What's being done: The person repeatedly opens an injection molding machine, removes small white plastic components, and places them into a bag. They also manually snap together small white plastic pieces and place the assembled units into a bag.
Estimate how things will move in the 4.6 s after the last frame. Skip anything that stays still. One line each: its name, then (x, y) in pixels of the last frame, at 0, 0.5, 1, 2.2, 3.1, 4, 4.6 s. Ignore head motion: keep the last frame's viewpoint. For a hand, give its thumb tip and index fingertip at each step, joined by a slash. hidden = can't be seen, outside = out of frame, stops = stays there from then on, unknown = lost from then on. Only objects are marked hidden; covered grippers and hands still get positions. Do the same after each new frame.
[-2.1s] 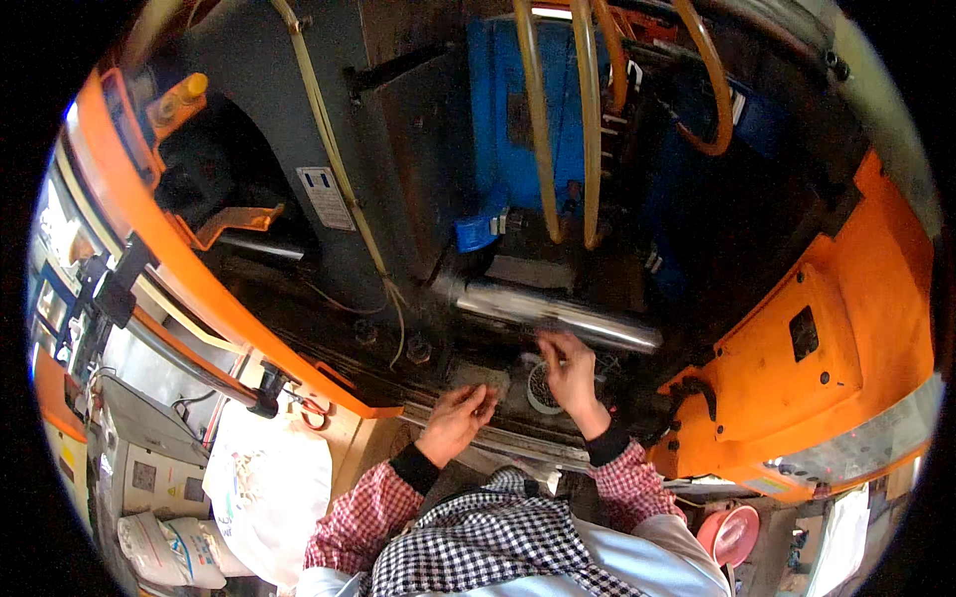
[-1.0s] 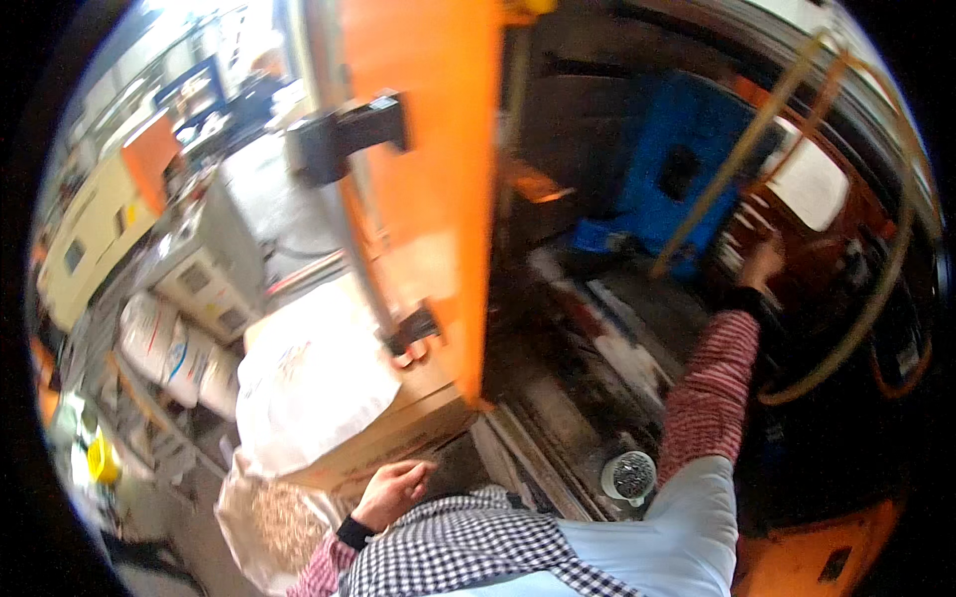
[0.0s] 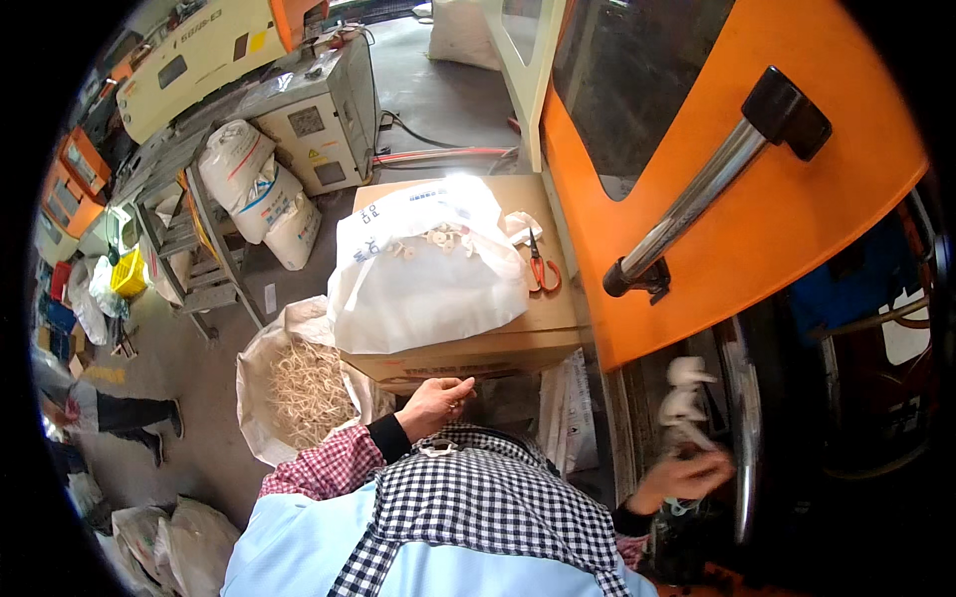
white plastic runner with molded discs: (684, 403) (447, 310) (467, 326) stops
handful of small metal inserts: hidden hidden (602, 416) (637, 414) hidden (666, 397) hidden
left hand: (470, 381)/(472, 395) (439, 351)/(444, 368) (619, 395)/(621, 411) (646, 404)/(652, 410) (690, 376)/(682, 394) (687, 384)/(675, 402) (670, 375)/(663, 394)
right hand: (723, 444)/(725, 438) (466, 335)/(468, 326) (687, 410)/(689, 402) (836, 311)/(836, 312) (766, 373)/(767, 366) (850, 334)/(849, 333) (852, 306)/(860, 308)

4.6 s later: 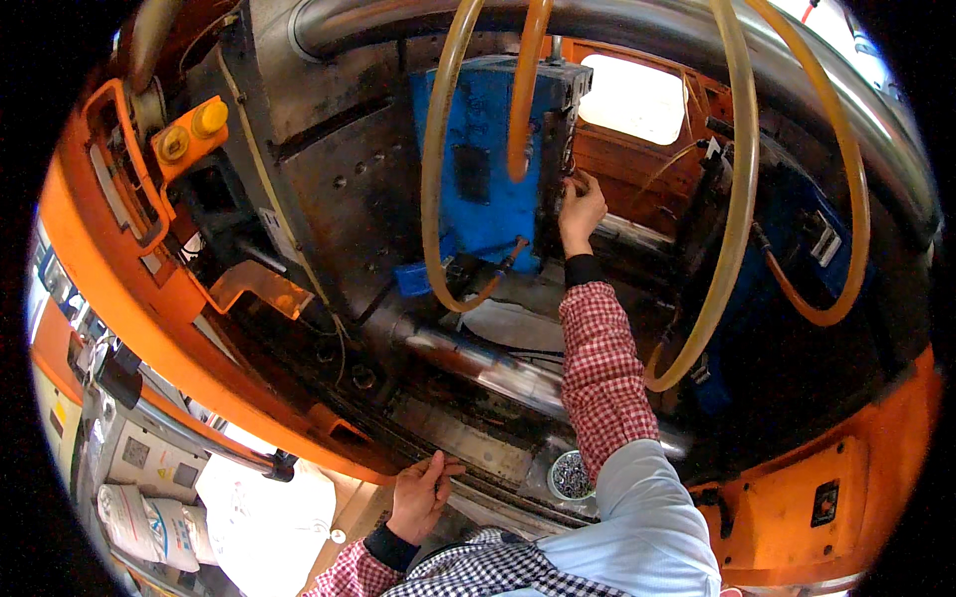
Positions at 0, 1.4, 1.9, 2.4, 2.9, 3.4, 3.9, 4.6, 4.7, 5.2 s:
handful of small metal inserts: hidden (460, 439) (457, 445) (454, 451) (451, 457) (505, 481) (571, 463) hidden hidden hidden
left hand: (436, 452)/(455, 463) (457, 421)/(470, 438) (440, 447)/(454, 461) (441, 449)/(456, 458) (444, 446)/(458, 453) (506, 455)/(516, 467) (567, 469)/(581, 457) (494, 480)/(502, 469) (469, 488)/(474, 477) (445, 500)/(445, 489)
right hand: (571, 183)/(582, 174) (529, 347)/(527, 337) (576, 156)/(581, 156) (568, 170)/(572, 153) (530, 270)/(529, 262) (524, 485)/(525, 474) (631, 491)/(631, 490) (586, 228)/(587, 221) (593, 179)/(599, 172) (582, 129)/(597, 122)

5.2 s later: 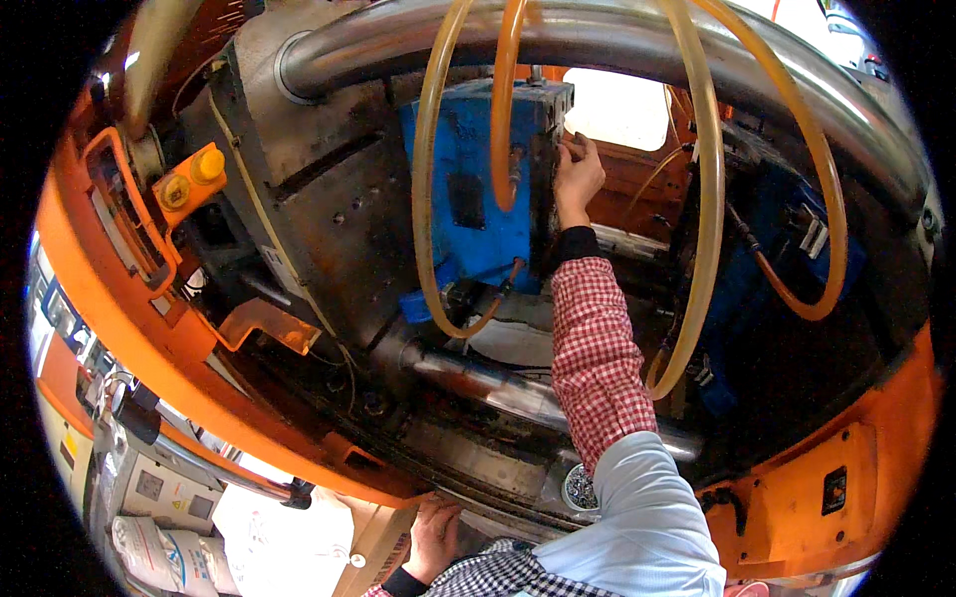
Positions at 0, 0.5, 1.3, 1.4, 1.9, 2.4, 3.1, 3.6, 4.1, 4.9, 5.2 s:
orange sliding machine door: (164, 358) (164, 358) (164, 358) (164, 358) (164, 358) (164, 358) (210, 345) (423, 508) (546, 454) (347, 443) (347, 443)
white plastic runner with molded discs: (330, 557) (330, 557) (330, 557) (330, 557) (330, 557) (330, 557) (330, 557) (330, 557) (330, 557) (337, 547) (315, 591)
left hand: (459, 520)/(458, 509) (459, 520)/(460, 508) (466, 525)/(467, 514) (465, 526)/(467, 516) (460, 531)/(464, 521) (400, 540)/(386, 528) (312, 489)/(316, 491) outside outside/(765, 596) outside outside
right hand: (561, 146)/(574, 137) (558, 149)/(571, 133) (566, 197)/(576, 160) (561, 197)/(572, 160) (559, 225)/(569, 190) (557, 247)/(566, 213) (494, 552)/(502, 545) (503, 580)/(501, 572) (513, 576)/(508, 569) (340, 536)/(338, 530) (306, 564)/(305, 567)

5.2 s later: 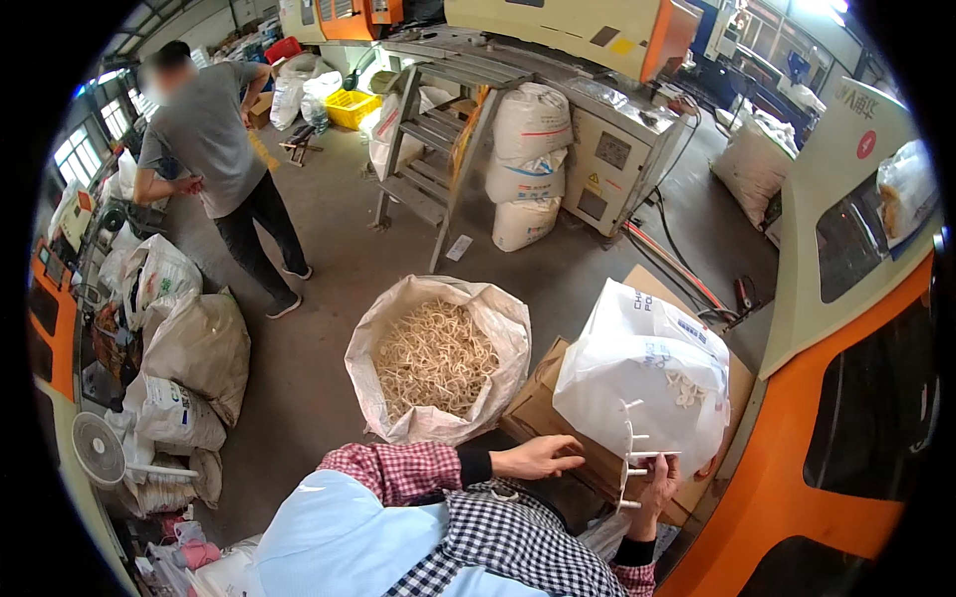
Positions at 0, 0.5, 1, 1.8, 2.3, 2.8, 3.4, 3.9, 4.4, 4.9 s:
white plastic runner with molded discs: (630, 455) (555, 409) (542, 408) (609, 409) (616, 385) (619, 402) (616, 418) stops
small white plastic disc with stem: hidden (573, 458) (564, 444) (616, 444) (664, 395) hidden hidden hidden hidden hidden
small white plastic disc with stem: hidden hidden hidden hidden (617, 413) (607, 438) (612, 451) (603, 446) hidden hidden
small white plastic disc with stem: hidden (540, 354) (526, 368) (578, 354) (608, 345) (623, 366) hidden hidden (644, 399) (644, 413)
left hand: (581, 461)/(584, 453) (563, 424)/(569, 429) (545, 430)/(551, 424) (605, 432)/(609, 428) (612, 415)/(613, 417) (609, 424)/(609, 428) (600, 427)/(600, 431) (600, 428)/(599, 427) (587, 416)/(586, 413) (578, 419)/(581, 412)
right hand: (664, 455)/(660, 451) (585, 439)/(570, 428) (566, 452)/(559, 447) (628, 442)/(624, 449) (675, 406)/(661, 414) (616, 434)/(615, 425) (620, 444)/(623, 443) (622, 435)/(613, 446) (653, 409)/(646, 384) (639, 424)/(650, 407)

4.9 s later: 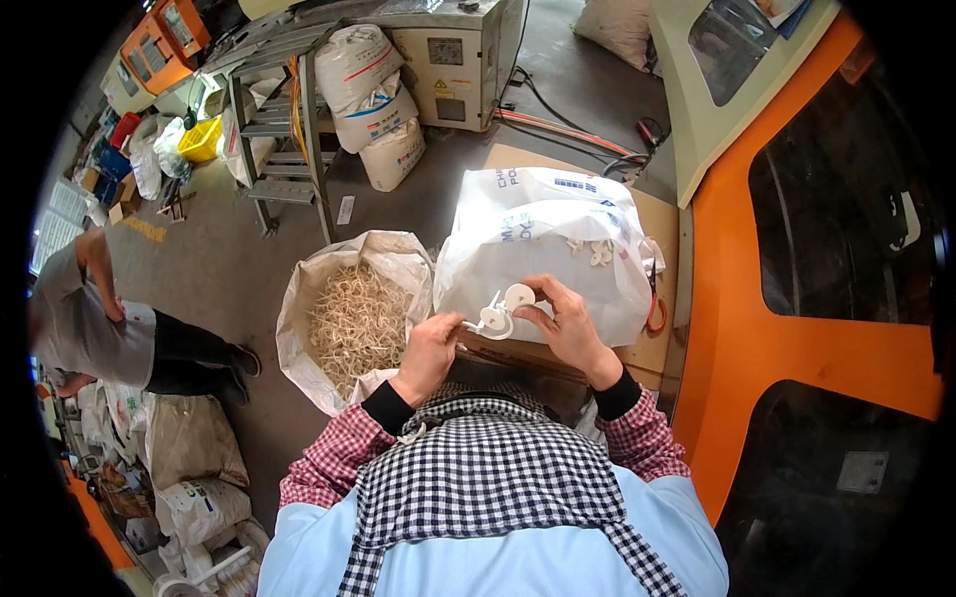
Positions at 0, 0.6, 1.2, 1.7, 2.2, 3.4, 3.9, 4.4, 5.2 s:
white plastic runner with molded discs: (496, 315) (460, 313) (454, 306) (527, 384) (476, 303) (481, 363) (440, 330) hidden hidden
small white plastic disc with stem: (520, 297) (500, 340) (496, 340) (513, 315) hidden hidden hidden hidden hidden
small white plastic disc with stem: hidden hidden hidden hidden (486, 332) hidden hidden (492, 306) (525, 333)
left hand: (463, 330)/(463, 321) (472, 328)/(475, 311) (463, 319)/(468, 312) (500, 375)/(514, 359) (472, 320)/(483, 316) (456, 387)/(461, 365) (437, 346)/(442, 339) (339, 347)/(325, 339) (519, 345)/(517, 329)
right hand: (520, 311)/(524, 288) (506, 343)/(516, 343) (505, 358)/(499, 330) (522, 304)/(517, 321) (499, 334)/(492, 322) (469, 351)/(465, 364) (465, 339)/(461, 351) (507, 292)/(495, 302) (536, 336)/(532, 322)

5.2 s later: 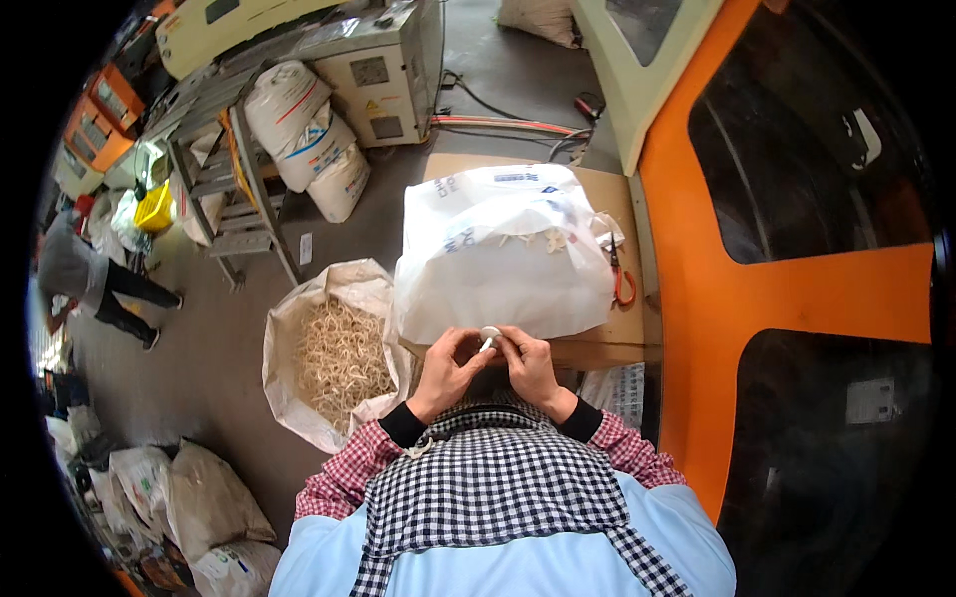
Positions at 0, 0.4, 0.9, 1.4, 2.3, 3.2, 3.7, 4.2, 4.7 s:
orange sliding machine door: (829, 418) (829, 418) (829, 418) (850, 502) (894, 288) (837, 113) (804, 188) stops
white plastic runner with molded discs: hidden hidden hidden hidden hidden (886, 394) (865, 402) (770, 384) (553, 337)
small white plastic disc with stem: (488, 339) (510, 341) (497, 302) (484, 263) (484, 263) (484, 263) (484, 263) (484, 263) hidden
left hand: (487, 351)/(483, 335) (518, 346)/(510, 343) (506, 270)/(505, 279) (548, 363)/(541, 370) (725, 468)/(751, 438) (743, 360)/(748, 323) (659, 393)/(663, 358) (608, 412)/(604, 388) (518, 410)/(508, 390)
right hand: (502, 339)/(494, 326) (525, 341)/(520, 327) (745, 569)/(757, 574) outside (711, 533)/(717, 531) (881, 420)/(881, 413) (881, 422)/(876, 419) (846, 499)/(846, 493) (574, 326)/(575, 325)

